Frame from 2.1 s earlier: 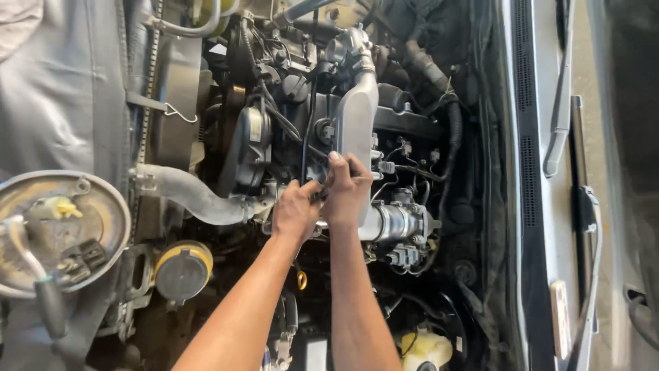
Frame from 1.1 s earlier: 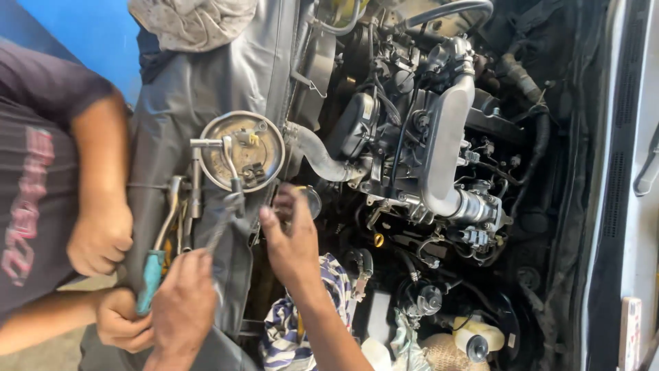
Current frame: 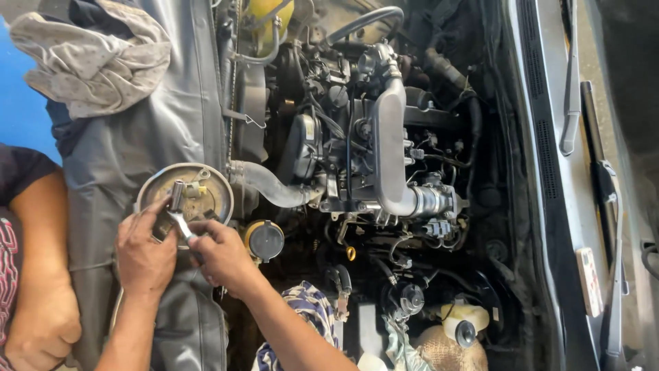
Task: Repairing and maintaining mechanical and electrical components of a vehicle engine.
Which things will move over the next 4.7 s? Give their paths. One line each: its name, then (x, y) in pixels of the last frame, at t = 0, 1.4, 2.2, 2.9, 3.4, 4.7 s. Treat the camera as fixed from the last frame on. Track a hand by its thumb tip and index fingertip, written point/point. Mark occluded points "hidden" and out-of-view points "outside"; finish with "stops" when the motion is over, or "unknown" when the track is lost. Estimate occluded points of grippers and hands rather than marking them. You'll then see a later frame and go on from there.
ratchet wrench with long socket: (183, 227) (441, 56) (403, 67) (403, 68) (410, 52) (417, 72)
left hand: (177, 225)/(163, 195) (357, 128)/(342, 107) stops
right hand: (193, 239)/(185, 228) (440, 53)/(435, 57) (393, 68)/(397, 78) (387, 71)/(398, 82) (410, 49)/(410, 49) (408, 59)/(414, 66)

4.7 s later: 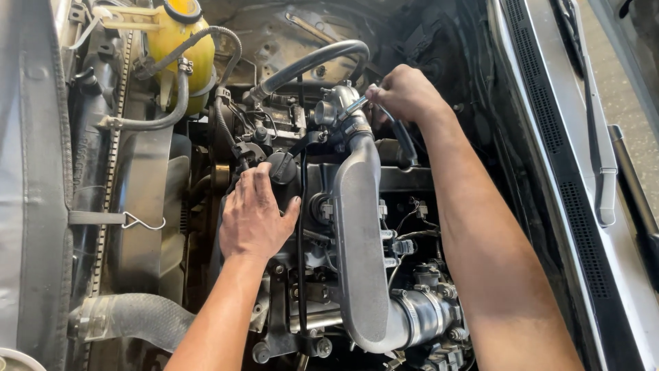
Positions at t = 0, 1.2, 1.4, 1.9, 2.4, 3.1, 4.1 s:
ratchet wrench with long socket: (383, 109) (383, 104) (372, 92) (383, 111) (375, 102) (376, 89) (379, 91)
right hand: (368, 93)/(378, 102) (363, 95)/(364, 93) (362, 91)/(366, 95) (361, 93)/(364, 92) (361, 78)/(374, 105) (360, 89)/(352, 79) (362, 96)/(357, 80)

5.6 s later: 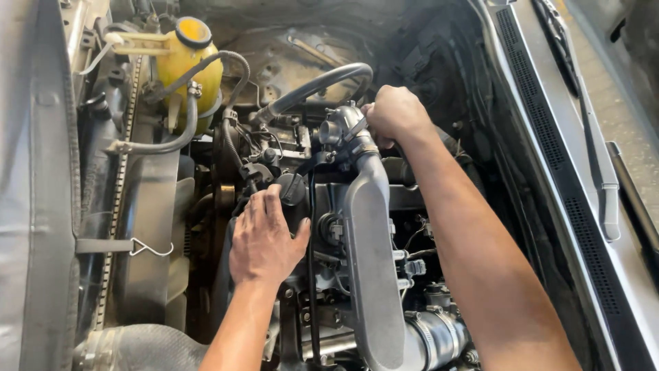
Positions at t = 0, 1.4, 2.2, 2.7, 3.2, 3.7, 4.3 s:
ratchet wrench with long socket: (368, 122) (369, 113) (365, 117) (360, 122) (363, 119) (385, 127) (382, 130)
right hand: (367, 107)/(383, 129) (366, 105)/(374, 116) (358, 98)/(371, 112) (368, 100)/(374, 105) (362, 98)/(368, 104) (382, 110)/(386, 112) (375, 114)/(376, 107)

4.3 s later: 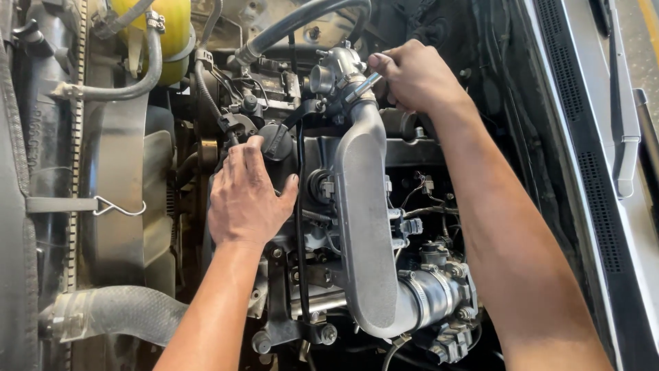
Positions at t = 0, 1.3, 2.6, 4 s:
ratchet wrench with long socket: (377, 77) (372, 79) (359, 69) (409, 287)
left hand: (291, 177)/(255, 139) (286, 179)/(251, 142) (285, 178)/(251, 142) (259, 178)/(237, 163)
right hand: (370, 57)/(371, 51) (361, 63)/(369, 54) (368, 54)/(377, 67) (371, 262)/(380, 254)

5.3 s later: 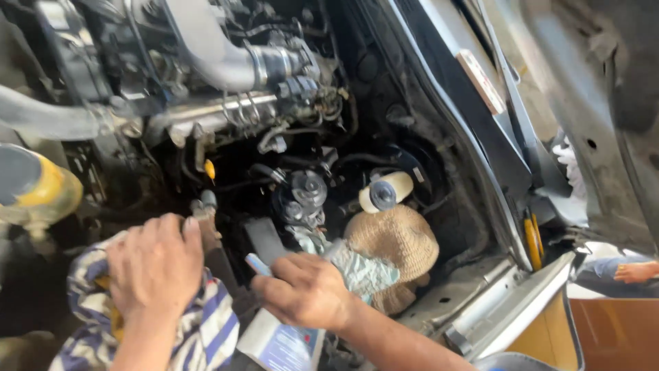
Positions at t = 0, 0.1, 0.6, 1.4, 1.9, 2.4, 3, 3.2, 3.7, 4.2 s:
ratchet wrench with long socket: (276, 280) (282, 275) (280, 262) (298, 298) (311, 300) (318, 293) (320, 283) (321, 283) (321, 282) (321, 274)
left hand: (192, 223)/(176, 227) (197, 225)/(178, 234) (208, 232)/(187, 233) (215, 246)/(183, 240) (216, 250)/(183, 244) (211, 250)/(181, 243) (218, 243)/(187, 239) (218, 244)/(186, 238) (217, 245)/(188, 241) (251, 195)/(229, 162)
right hand: (262, 299)/(257, 286) (254, 304)/(249, 288) (254, 286)/(246, 264) (254, 314)/(257, 305) (261, 308)/(265, 307) (268, 303)/(273, 306) (267, 303)/(261, 287) (266, 301)/(263, 285) (263, 304)/(262, 287) (267, 298)/(259, 269)

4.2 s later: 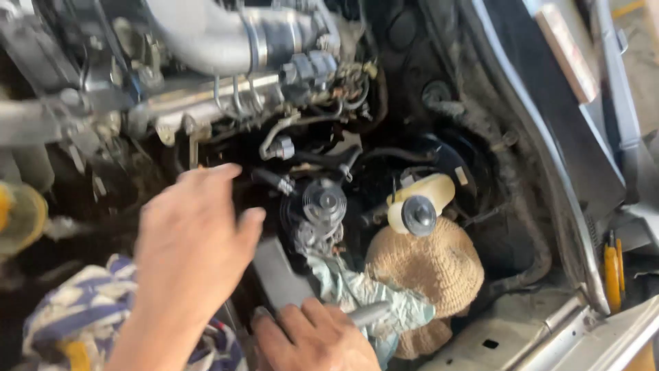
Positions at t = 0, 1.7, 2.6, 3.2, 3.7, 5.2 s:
ratchet wrench with long socket: (345, 322) (304, 317) (375, 268) (240, 100) (275, 133) (256, 136)
left hand: (258, 210)/(228, 165) (311, 94)/(303, 79) (315, 91)/(308, 76) (240, 47)/(260, 35) (291, 122)/(288, 109) (275, 131)/(264, 104)
right hand: (273, 348)/(265, 310) (311, 318)/(321, 321) (364, 265)/(367, 251) outside outside/(335, 24) outside

